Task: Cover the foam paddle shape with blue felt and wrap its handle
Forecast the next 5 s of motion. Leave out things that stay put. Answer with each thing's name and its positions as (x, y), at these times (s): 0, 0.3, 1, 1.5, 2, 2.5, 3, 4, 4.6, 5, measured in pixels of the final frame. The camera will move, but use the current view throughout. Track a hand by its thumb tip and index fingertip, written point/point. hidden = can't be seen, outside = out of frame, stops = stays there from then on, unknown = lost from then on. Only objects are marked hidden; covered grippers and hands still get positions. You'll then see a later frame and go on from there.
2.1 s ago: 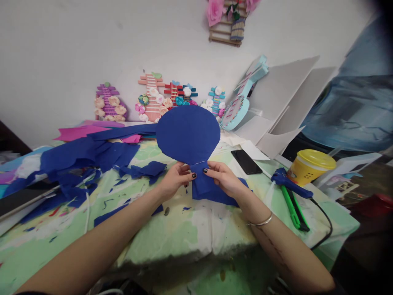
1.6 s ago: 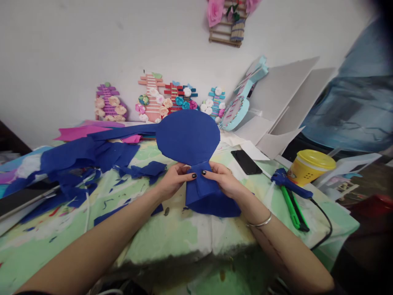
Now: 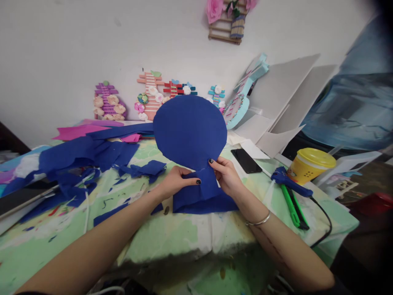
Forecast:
blue felt-covered foam paddle: (190, 135) (194, 136) (188, 136) (189, 136) (189, 134) (198, 129) (199, 132) (185, 125) (188, 126) (200, 136)
long blue felt strip: (204, 197) (203, 198) (203, 199) (202, 198) (203, 197) (229, 199) (245, 213) (216, 223) (220, 216) (219, 211)
left hand: (202, 180)/(200, 181) (201, 180)/(201, 180) (201, 179)/(202, 176) (200, 179)/(201, 176) (198, 184)/(198, 188) (214, 219)/(239, 194) unknown
right hand: (209, 161)/(206, 159) (202, 170)/(202, 156) (202, 176)/(202, 154) (203, 177)/(202, 156) (204, 173)/(204, 156) (205, 168)/(209, 151) (209, 165)/(212, 152) (202, 166)/(206, 159) (212, 172)/(209, 164) (209, 176)/(204, 167)

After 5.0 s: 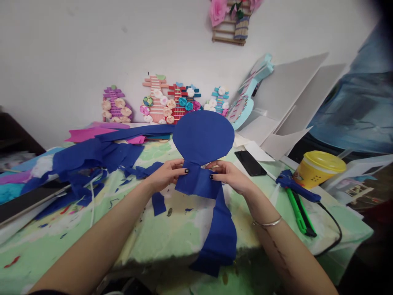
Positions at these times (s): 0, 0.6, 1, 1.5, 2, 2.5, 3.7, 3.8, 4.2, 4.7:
blue felt-covered foam paddle: (203, 138) (207, 146) (206, 147) (198, 150) (192, 165) stops
long blue felt strip: (221, 215) (222, 215) (220, 208) (205, 192) (185, 174) (179, 157) (189, 141) (189, 143) (187, 147) (187, 149)
left hand: (190, 171)/(192, 166) (188, 175)/(193, 169) (187, 173)/(191, 168) (177, 166)/(182, 164) (151, 141)/(147, 146) (153, 151)/(149, 140) (191, 107)/(178, 97) (193, 111)/(183, 102) (193, 117)/(187, 112) (189, 116)/(184, 113)
right hand: (212, 179)/(207, 170) (203, 178)/(200, 177) (202, 177)/(202, 180) (190, 168)/(193, 172) (172, 147)/(174, 148) (165, 118)/(167, 121) (200, 105)/(200, 107) (198, 108)/(198, 110) (197, 113)/(201, 115) (197, 111)/(200, 115)

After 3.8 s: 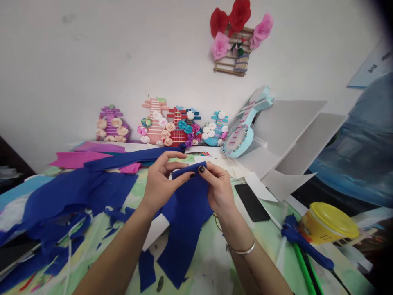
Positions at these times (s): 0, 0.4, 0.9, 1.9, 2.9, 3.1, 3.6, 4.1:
long blue felt strip: (188, 217) (185, 215) (185, 215) (174, 201) (167, 196) (167, 197) (173, 202) (187, 208)
left hand: (194, 172)/(182, 157) (193, 172)/(187, 162) (189, 169)/(183, 162) (170, 155)/(164, 149) (149, 149)/(141, 145) (151, 149)/(143, 145) (170, 158)/(164, 150) (195, 172)/(191, 166)
right hand: (199, 169)/(199, 168) (197, 169)/(202, 168) (198, 166)/(201, 166) (174, 200)/(173, 179) (179, 206)/(178, 190) (178, 207)/(175, 195) (187, 176)/(185, 168) (197, 172)/(196, 171)

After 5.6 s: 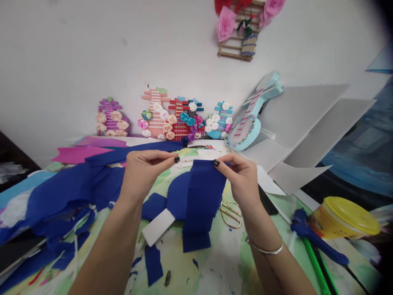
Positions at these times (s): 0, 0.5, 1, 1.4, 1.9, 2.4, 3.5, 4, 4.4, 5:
long blue felt strip: (201, 203) (201, 203) (202, 203) (199, 206) (195, 207) (195, 207) (198, 209) (197, 208) (195, 206) (195, 161)
left hand: (177, 158)/(176, 154) (174, 151)/(168, 171) (187, 165)/(186, 163) (198, 164)/(196, 158) (193, 170)/(196, 170) (189, 167)/(193, 168) (204, 172)/(205, 174) (198, 172)/(199, 176) (191, 165)/(191, 167) (197, 127)/(195, 127)
right hand: (216, 162)/(216, 164) (215, 162)/(216, 164) (214, 163)/(214, 164) (209, 166)/(209, 166) (210, 171)/(205, 170) (216, 167)/(212, 160) (208, 173)/(207, 164) (212, 178)/(215, 162) (225, 175)/(227, 158) (216, 140)/(197, 151)

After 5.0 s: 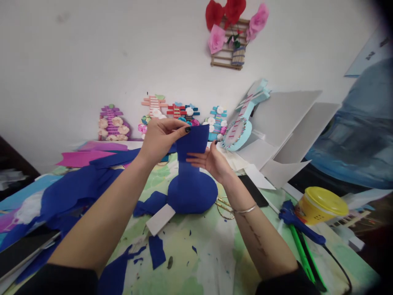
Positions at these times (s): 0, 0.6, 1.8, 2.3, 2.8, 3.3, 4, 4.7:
long blue felt strip: (191, 157) (208, 232) (214, 240) (209, 232) (209, 238) (211, 238) (211, 236) (209, 233)
left hand: (191, 129)/(190, 129) (212, 283)/(224, 274) (207, 209)/(207, 193) (196, 188)/(197, 181) (206, 210)/(201, 205) (207, 208)/(205, 207) stops
right hand: (209, 140)/(193, 150) (214, 234)/(208, 218) (241, 278)/(233, 262) (235, 274)/(227, 261) (239, 276)/(232, 260) (242, 277)/(234, 265) (245, 275)/(234, 268) outside/(215, 262)

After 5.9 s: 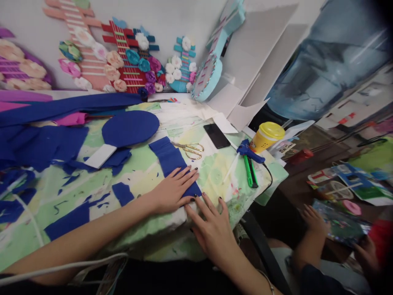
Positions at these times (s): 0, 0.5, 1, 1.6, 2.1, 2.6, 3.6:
long blue felt strip: (173, 164) (175, 168) (175, 167) (174, 167) (174, 167) (174, 169) (178, 173)
green utility knife: (251, 171) (251, 171) (251, 171) (250, 173) (261, 186) (272, 232) (212, 152)
left hand: (194, 198)/(199, 176) (192, 200)/(194, 171) (192, 200)/(194, 172) (190, 200)/(195, 174) (190, 200)/(194, 174) (186, 188)/(193, 178) (166, 158)/(167, 156)

